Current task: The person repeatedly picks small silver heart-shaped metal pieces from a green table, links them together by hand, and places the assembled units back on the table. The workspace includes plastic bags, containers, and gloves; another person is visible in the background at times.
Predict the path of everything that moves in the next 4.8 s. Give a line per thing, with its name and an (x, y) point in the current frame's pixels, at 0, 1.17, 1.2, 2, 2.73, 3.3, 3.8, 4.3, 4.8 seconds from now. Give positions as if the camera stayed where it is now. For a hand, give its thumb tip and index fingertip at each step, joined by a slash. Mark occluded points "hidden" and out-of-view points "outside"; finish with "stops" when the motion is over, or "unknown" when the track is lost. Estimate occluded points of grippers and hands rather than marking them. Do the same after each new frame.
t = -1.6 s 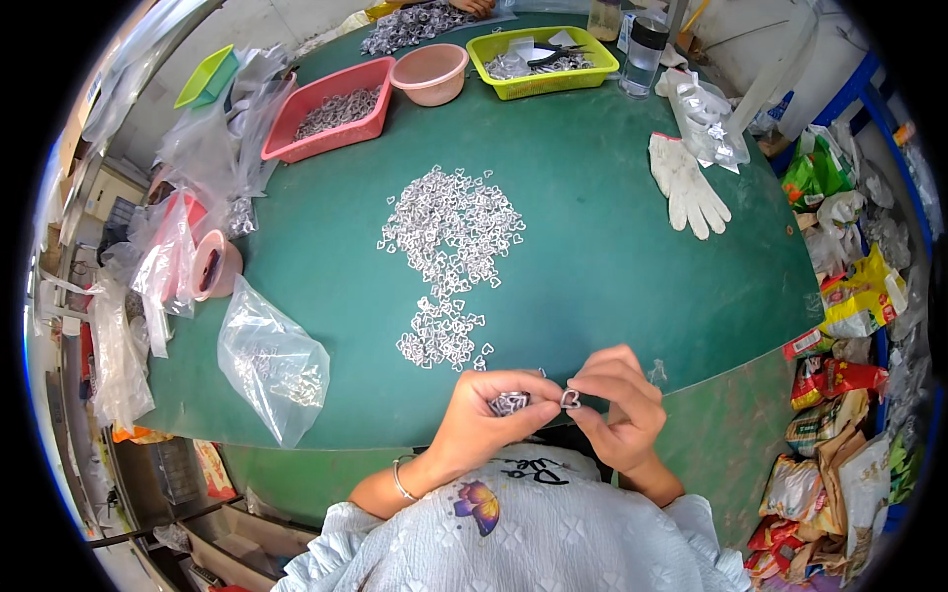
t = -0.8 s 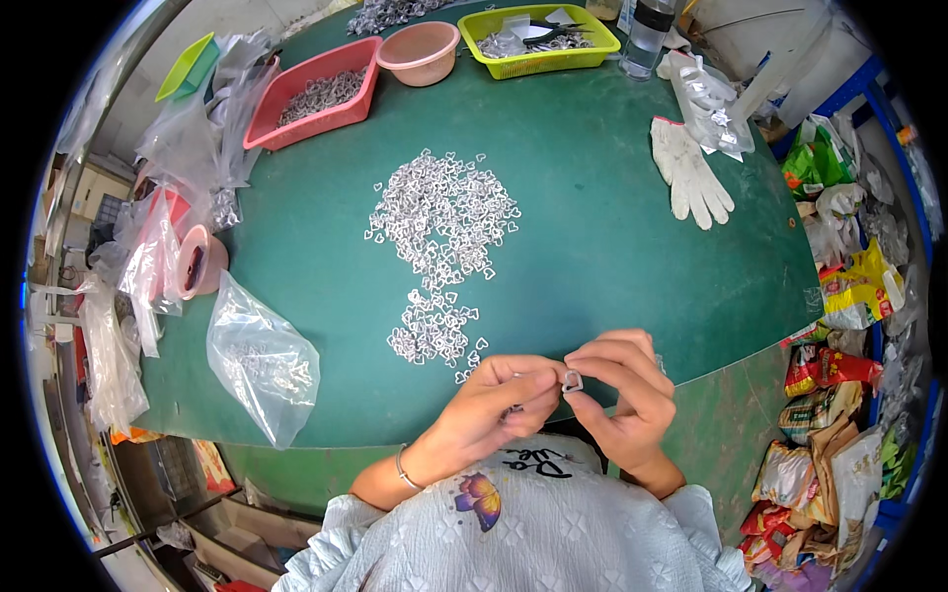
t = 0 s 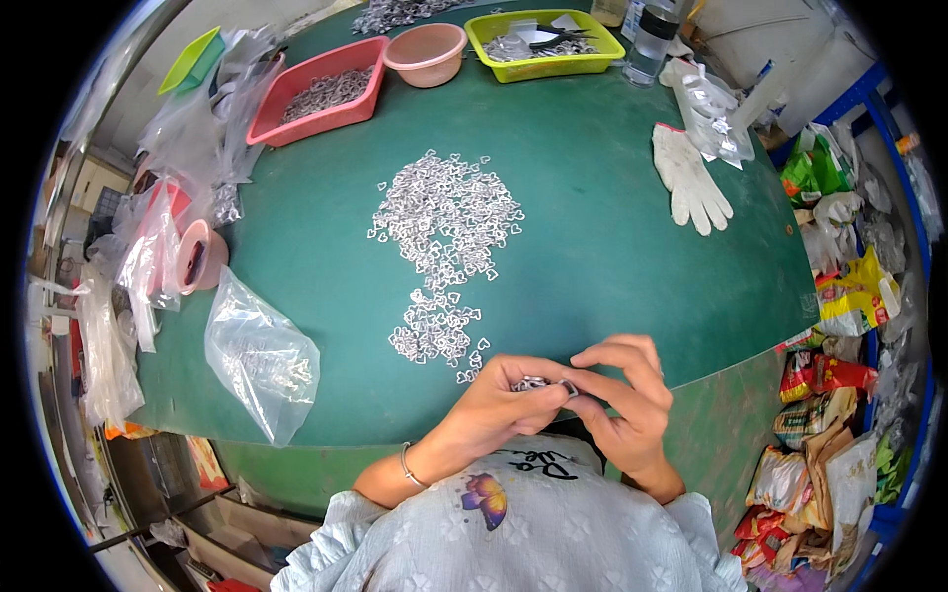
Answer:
handful of silver heart pieces: (529, 386) (419, 395) (419, 395) (410, 381) (407, 411) (409, 399) stops
silver heart piece: hidden hidden hidden (480, 347) (453, 397) (443, 396) hidden hidden hidden
silver heart piece: hidden hidden hidden hidden hidden hidden (486, 317) (459, 379) (457, 390)
left hand: (561, 384)/(581, 385) (428, 361)/(448, 370) (426, 360)/(447, 369) (429, 371)/(444, 367) (450, 409)/(445, 383) (432, 394)/(436, 399) (410, 366)/(433, 377) (454, 395)/(454, 370) (453, 404)/(450, 381)
right hand: (564, 398)/(573, 370) (473, 352)/(462, 340) (473, 354)/(463, 344) (485, 353)/(483, 339) (461, 408)/(454, 389) (470, 382)/(468, 378) (492, 320)/(493, 313) (464, 377)/(459, 377) (459, 401)/(460, 390)

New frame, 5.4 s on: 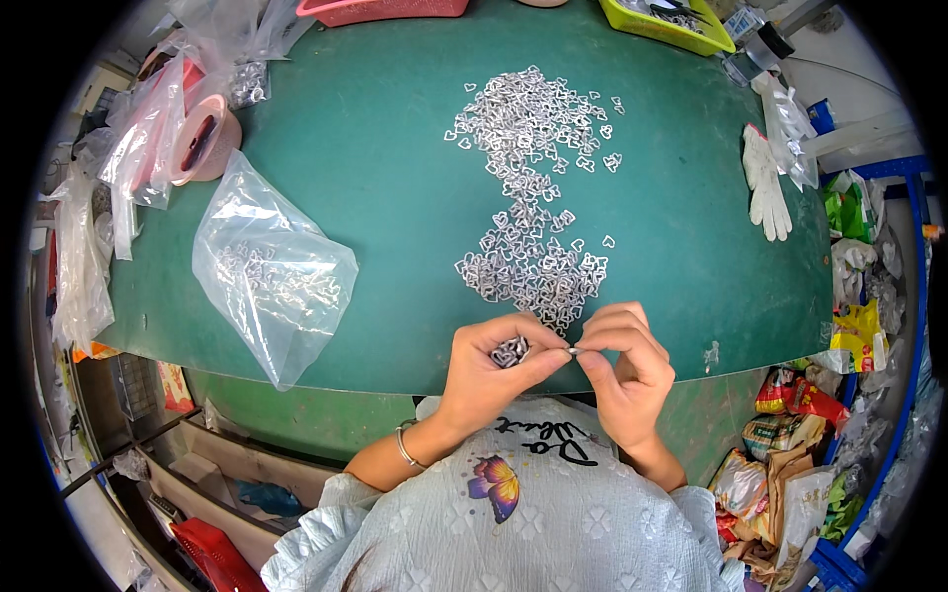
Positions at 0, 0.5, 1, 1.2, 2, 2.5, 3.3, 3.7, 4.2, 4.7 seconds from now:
handful of silver heart pieces: (510, 352) (514, 352) (494, 362) (508, 360) (491, 336) (506, 343) (509, 353) (509, 350) (503, 341) (497, 335)
silver heart piece: hidden hidden hidden hidden (588, 278) (566, 328) (570, 343) (568, 344) hidden hidden
left hand: (562, 358)/(562, 343) (568, 361)/(572, 327) (500, 313)/(522, 351) (519, 316)/(540, 351) (528, 315)/(547, 325) (554, 345)/(561, 316) (558, 352)/(563, 342) (554, 350)/(561, 350) (539, 328)/(556, 340) (535, 330)/(548, 327)
right hand: (575, 348)/(585, 340) (584, 339)/(573, 349) (571, 294)/(570, 272) (581, 287)/(583, 279) (590, 288)/(595, 279) (574, 332)/(577, 316) (577, 345)/(576, 328) (580, 344)/(575, 336) (580, 323)/(590, 304) (585, 305)/(585, 289)

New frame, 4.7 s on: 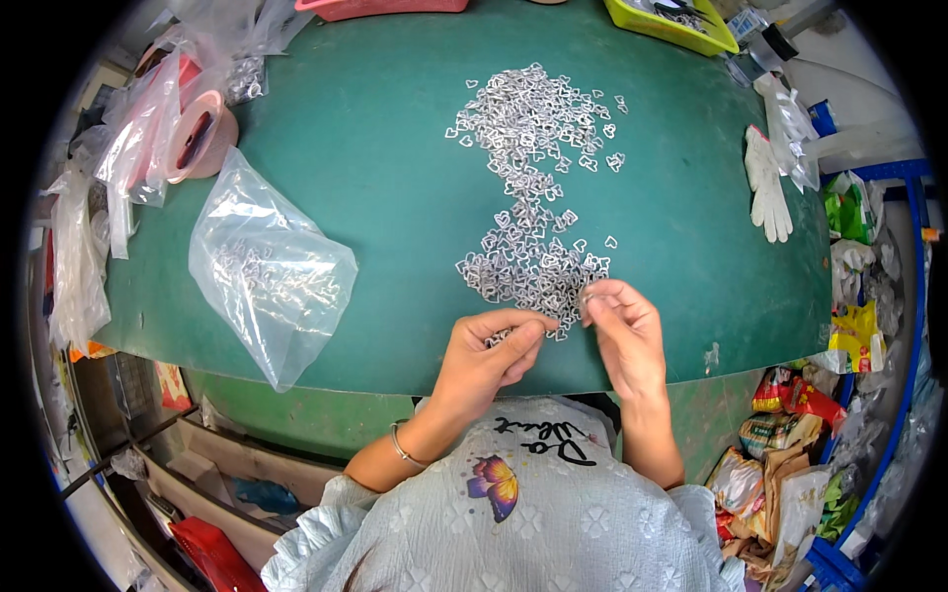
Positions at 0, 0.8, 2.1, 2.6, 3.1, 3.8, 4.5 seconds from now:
handful of silver heart pieces: (499, 337) (510, 357) (512, 353) (499, 347) (501, 336) (505, 355) (512, 358)
silver heart piece: (584, 297) (565, 353) (563, 351) hidden hidden hidden hidden
silver heart piece: hidden hidden hidden (582, 274) (577, 312) (570, 347) (579, 357)
left hand: (539, 332)/(551, 329) (562, 370)/(564, 339) (559, 358)/(545, 351) (537, 342)/(545, 344) (539, 338)/(544, 318) (549, 349)/(554, 351) (563, 363)/(565, 350)
right hand: (588, 307)/(588, 290) (567, 362)/(568, 353) (564, 362)/(570, 351) (588, 283)/(591, 270) (585, 311)/(581, 304) (568, 361)/(574, 328) (573, 362)/(582, 344)

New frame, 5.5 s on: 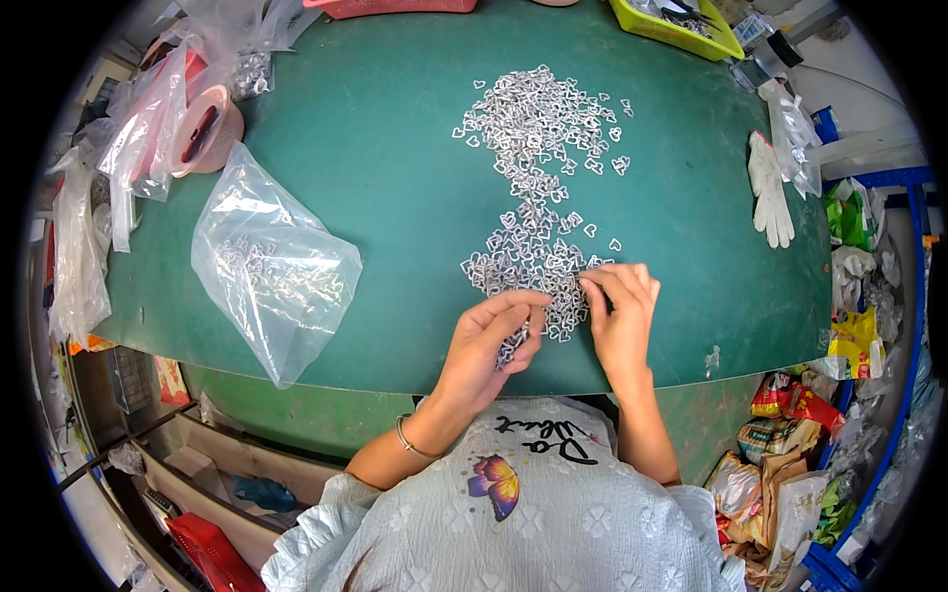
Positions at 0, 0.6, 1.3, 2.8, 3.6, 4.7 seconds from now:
handful of silver heart pieces: (511, 346) (515, 354) (511, 359) (502, 334) (512, 361) (513, 370)
silver heart piece: (579, 277) (569, 340) (572, 349) hidden hidden hidden
silver heart piece: hidden hidden hidden (565, 285) (569, 349) (578, 359)
left hand: (523, 306)/(546, 301) (563, 354)/(567, 328) (555, 353)/(560, 356) (540, 328)/(551, 324) (562, 364)/(568, 335) (561, 365)/(573, 362)
right hand: (584, 287)/(588, 272) (575, 348)/(580, 326) (570, 362)/(575, 333) (573, 295)/(573, 284) (573, 363)/(578, 339) (561, 373)/(580, 341)

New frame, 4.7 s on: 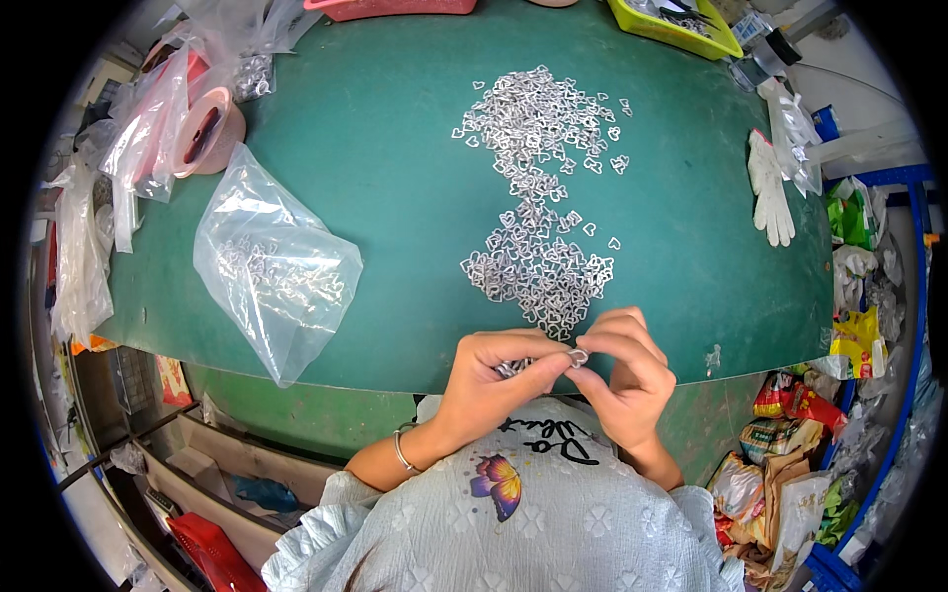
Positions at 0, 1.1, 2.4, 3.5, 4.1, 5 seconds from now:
handful of silver heart pieces: (512, 367) hidden (219, 263) hidden hidden hidden
clear plastic bag of heart pieces: (275, 265) (275, 265) (237, 245) (260, 250) stops
smaller pile of silver heart pieces: (536, 272) (536, 272) (536, 272) (535, 282) (519, 314) (514, 313)
silver heart piece: (578, 357) outside hidden hidden hidden hidden
left hand: (560, 362)/(572, 360) outside/(445, 8) (184, 277)/(195, 237) (505, 307)/(520, 269) (472, 338)/(477, 320) (555, 385)/(558, 360)
right hand: (561, 370)/(579, 338) (558, 313)/(555, 286) (568, 317)/(564, 303) (538, 334)/(562, 278) (561, 314)/(569, 298) (568, 372)/(568, 359)

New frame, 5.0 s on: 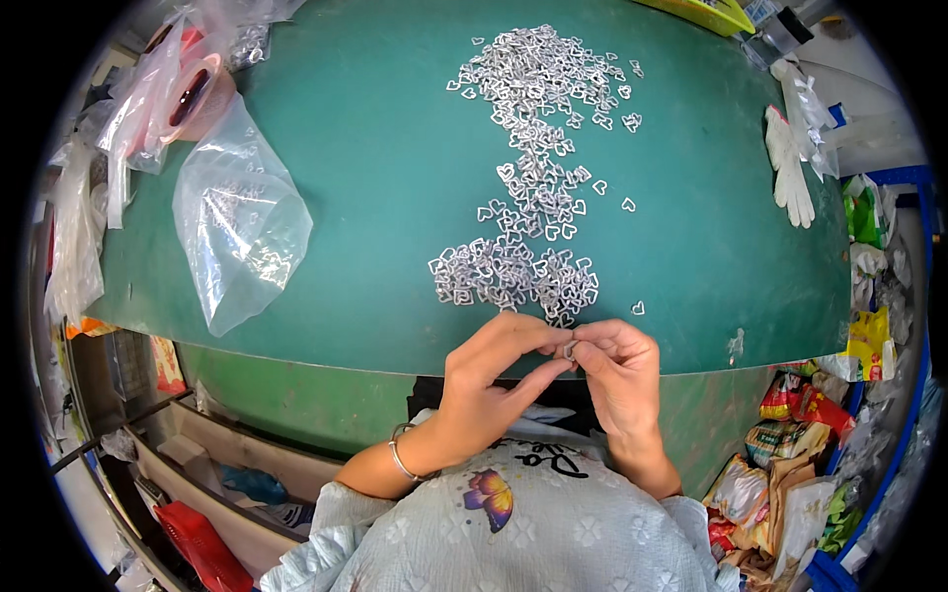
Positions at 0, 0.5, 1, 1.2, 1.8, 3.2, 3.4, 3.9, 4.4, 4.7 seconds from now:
silver heart piece: (570, 349) (569, 358) (531, 383) (524, 385) hidden hidden hidden hidden hidden hidden
silver heart piece: hidden hidden hidden (585, 275) (566, 352) (540, 364) (533, 376) (517, 350) hidden hidden
silver heart piece: hidden hidden hidden hidden hidden hidden (587, 295) (566, 350) (550, 341) (539, 353)
left hand: (560, 364)/(565, 332) (558, 371)/(563, 343) (529, 369)/(524, 380) (512, 377)/(504, 379) (561, 376)/(559, 335) (553, 369)/(571, 366) (545, 355)/(567, 358) (563, 372)/(571, 331) (536, 339)/(549, 350) (523, 336)/(535, 356)
right hand: (576, 349)/(577, 333) (574, 365)/(575, 345) (594, 295)/(602, 275) (590, 286)/(597, 277) (576, 345)/(573, 349) (580, 298)/(588, 277) (592, 299)/(595, 283) (577, 351)/(568, 349) (587, 345)/(585, 339) (611, 332)/(621, 313)

